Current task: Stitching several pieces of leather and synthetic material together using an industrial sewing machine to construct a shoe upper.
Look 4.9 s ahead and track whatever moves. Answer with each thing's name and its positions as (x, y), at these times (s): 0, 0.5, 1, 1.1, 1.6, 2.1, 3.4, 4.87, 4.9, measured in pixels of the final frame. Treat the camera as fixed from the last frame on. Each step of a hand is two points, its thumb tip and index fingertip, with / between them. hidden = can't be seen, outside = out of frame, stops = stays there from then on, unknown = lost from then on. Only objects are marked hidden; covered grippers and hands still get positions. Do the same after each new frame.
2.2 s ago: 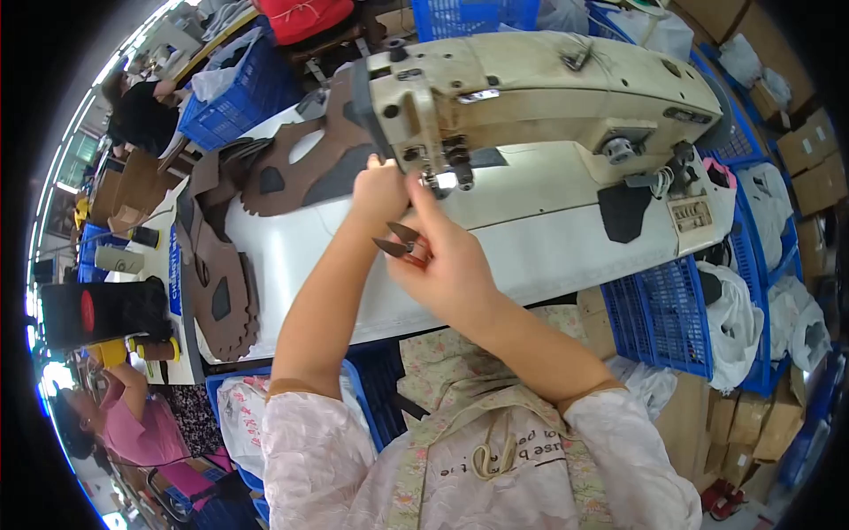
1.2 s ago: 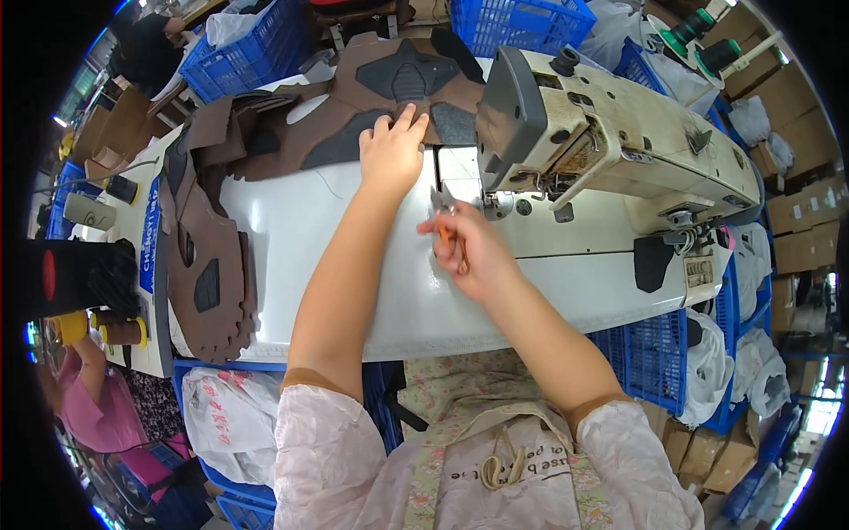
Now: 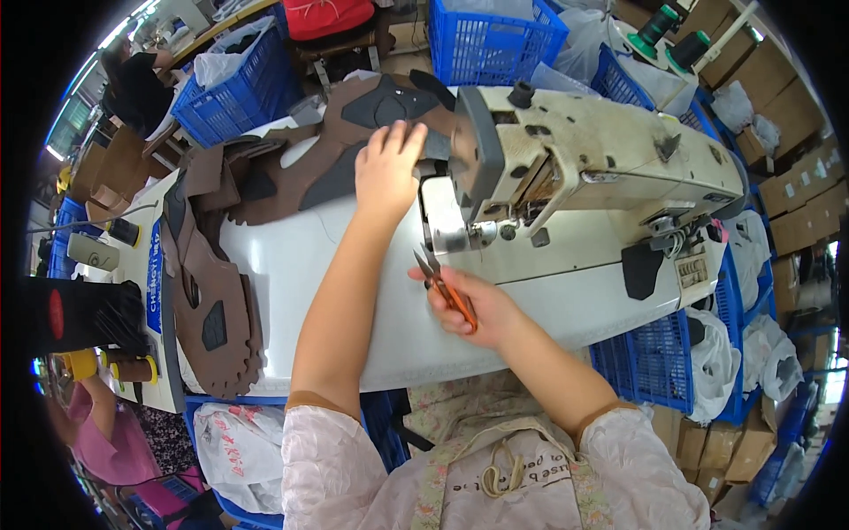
orange-handled thread snips: (446, 289) (525, 373) outside outside hidden hidden hidden outside outside
brown leather shoe upper: (371, 122) (308, 2) (151, 211) (123, 298) (184, 401) (196, 402) (220, 426) (247, 419) (246, 414)
left hand: (405, 166)/(421, 129) outside unknown
right hand: (447, 265)/(417, 274) (514, 350)/(472, 349) (524, 471)/(498, 411) (462, 524)/(441, 454) unknown

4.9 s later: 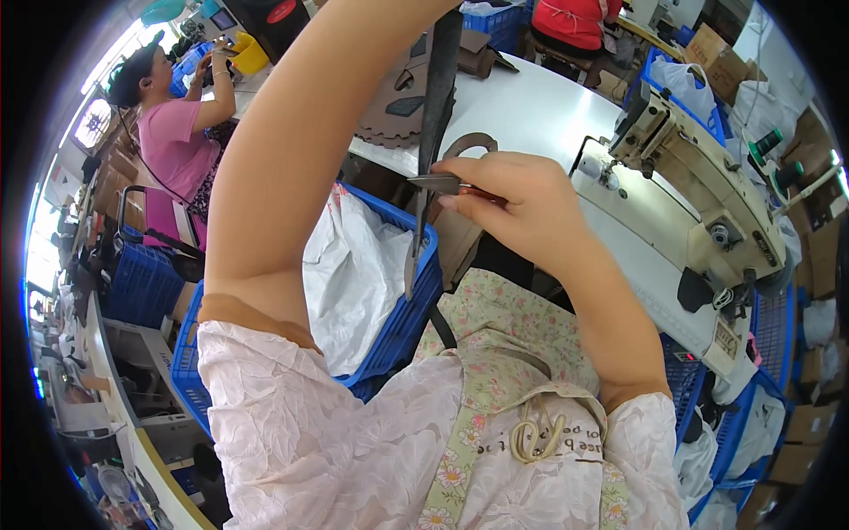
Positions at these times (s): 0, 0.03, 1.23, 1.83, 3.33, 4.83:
orange-handled thread snips: (455, 187) (457, 186) (480, 145) (505, 194) (724, 343) (724, 343)
brown leather shoe upper: (436, 113) (437, 112) (429, 156) (246, 379) hidden hidden
brown leather shoe upper: (401, 99) (401, 99) (401, 99) (401, 99) (475, 4) (541, 178)
black fabric patch: (694, 290) (694, 290) (694, 290) (694, 290) (688, 284) (534, 248)
left hand: outside outside outside (125, 329)/(122, 325) (398, 70)/(381, 46) (531, 263)/(533, 254)
right hand: (448, 210)/(445, 172) (453, 207)/(451, 170) (466, 163)/(449, 111) (474, 216)/(463, 173) (697, 310)/(703, 296) (554, 288)/(565, 265)

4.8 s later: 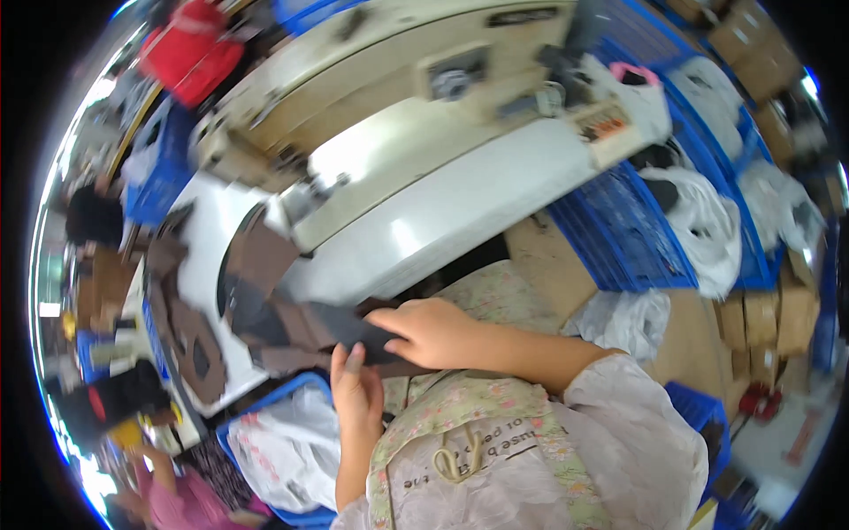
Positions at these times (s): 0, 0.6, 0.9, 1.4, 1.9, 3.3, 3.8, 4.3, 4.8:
brown leather shoe upper: (272, 311) (313, 313) (303, 312) (299, 305) (304, 304) (276, 320) (269, 326) (281, 335) (324, 328)
black fabric patch: (348, 331) (325, 317) (308, 319) (305, 315) (312, 313) (327, 311) (324, 311) (329, 326) (284, 284)
stack of black fabric patches: (661, 195) (656, 185) (653, 183) (648, 186) (647, 185) (523, 145) (502, 138) stops
left hand: (358, 349)/(354, 331) (283, 337)/(294, 327) (268, 341)/(275, 332) (269, 339)/(275, 330) (275, 336)/(281, 331) (307, 340)/(305, 328) (311, 338)/(309, 322) (332, 345)/(333, 326) (300, 296)/(299, 283)
right hand: (391, 349)/(374, 320) (655, 190)/(663, 191) (648, 193)/(672, 195) (644, 202)/(660, 196) (644, 199)/(659, 191) (529, 165)/(539, 150) (499, 157)/(535, 148) (393, 288)/(385, 262) (367, 216)/(350, 196)

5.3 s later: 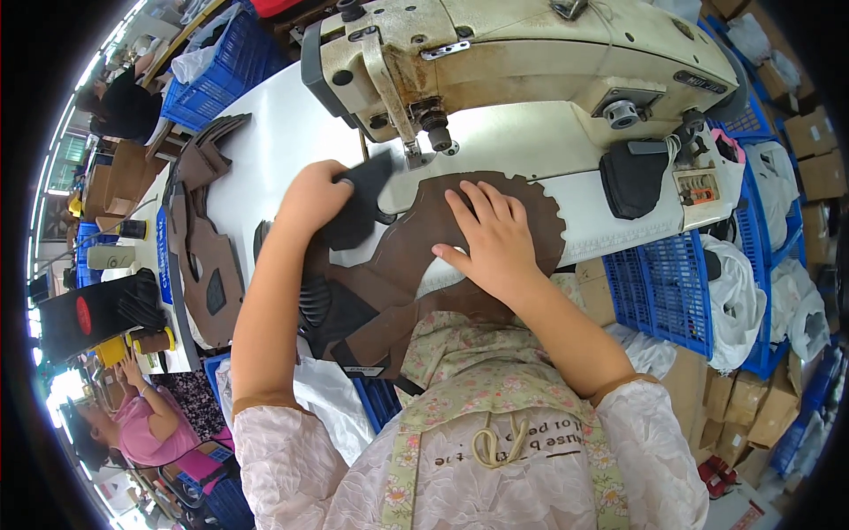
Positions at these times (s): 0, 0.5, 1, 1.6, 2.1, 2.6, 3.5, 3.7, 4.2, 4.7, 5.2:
brown leather shoe upper: (389, 291) (382, 284) (384, 280) (391, 276) (393, 278) (395, 257) (398, 248) (397, 250) (395, 253) (395, 252) (403, 250)
black fabric patch: (356, 201) (382, 208) (322, 178) (395, 204) (396, 201) (393, 191) (389, 174) (390, 173) (389, 174) (389, 173) (377, 178)
left hand: (343, 187)/(344, 178) (361, 215)/(370, 183) (338, 196)/(312, 158) (392, 219)/(397, 188) (395, 219)/(399, 189) unknown

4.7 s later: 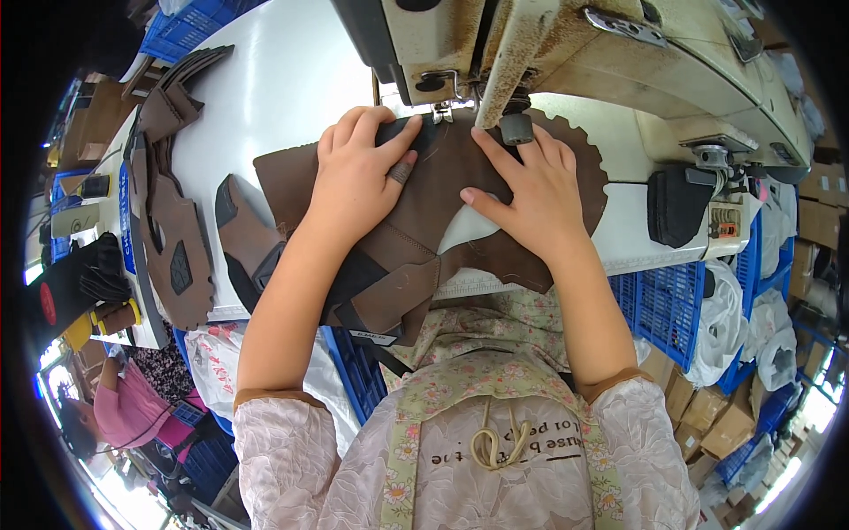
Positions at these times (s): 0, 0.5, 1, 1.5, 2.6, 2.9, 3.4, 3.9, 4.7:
brown leather shoe upper: (401, 238) (411, 236) (422, 227) (431, 224) (457, 216) (458, 210) (460, 199) (454, 195) (439, 174)
black fabric patch: (403, 138) (388, 142) (386, 140) (385, 139) (399, 129) (402, 128) (405, 122) (398, 120) (394, 103)
left hand: (405, 155)/(411, 128) (368, 192)/(417, 148) (373, 217)/(412, 150) (381, 195)/(417, 150) (427, 183)/(438, 141) (424, 192)/(441, 150) (420, 181)/(447, 146) (412, 175)/(438, 152) (392, 162)/(417, 137)
right hand: (470, 194)/(490, 144) (469, 189)/(489, 132) (479, 173)/(486, 118) (485, 162)/(487, 111) (479, 179)/(484, 137) (486, 185)/(476, 160) (499, 186)/(483, 161) (489, 228)/(474, 193) unknown

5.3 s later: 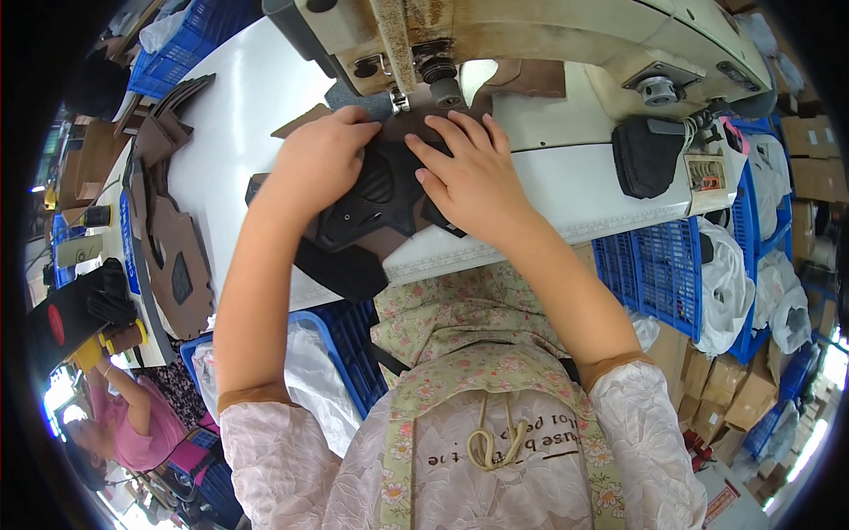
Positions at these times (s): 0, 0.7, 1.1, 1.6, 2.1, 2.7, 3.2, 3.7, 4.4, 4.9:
brown leather shoe upper: (398, 156) (428, 172) (436, 172) (418, 176) (421, 172) (422, 154) (421, 155) (446, 153) (447, 139) (454, 130)
black fabric patch: (357, 101) (362, 115) (360, 118) (361, 120) (362, 118) (358, 104) (355, 107) (354, 120) (353, 121) (354, 111)
left hand: (351, 147)/(368, 127) (407, 168)/(387, 145) (417, 168)/(390, 147) (395, 209)/(387, 150) (409, 198)/(394, 145) (408, 167)/(390, 122) (369, 169)/(380, 132) (403, 167)/(399, 135) (400, 183)/(401, 134) (384, 136)/(376, 107)
right hand: (424, 174)/(415, 141) (441, 164)/(439, 129) (446, 156)/(440, 123) (434, 171)/(437, 139) (439, 160)/(438, 131) (437, 136)/(434, 110) (417, 133)/(437, 118) (434, 118)/(438, 97) (423, 174)/(410, 150) (399, 174)/(402, 163)

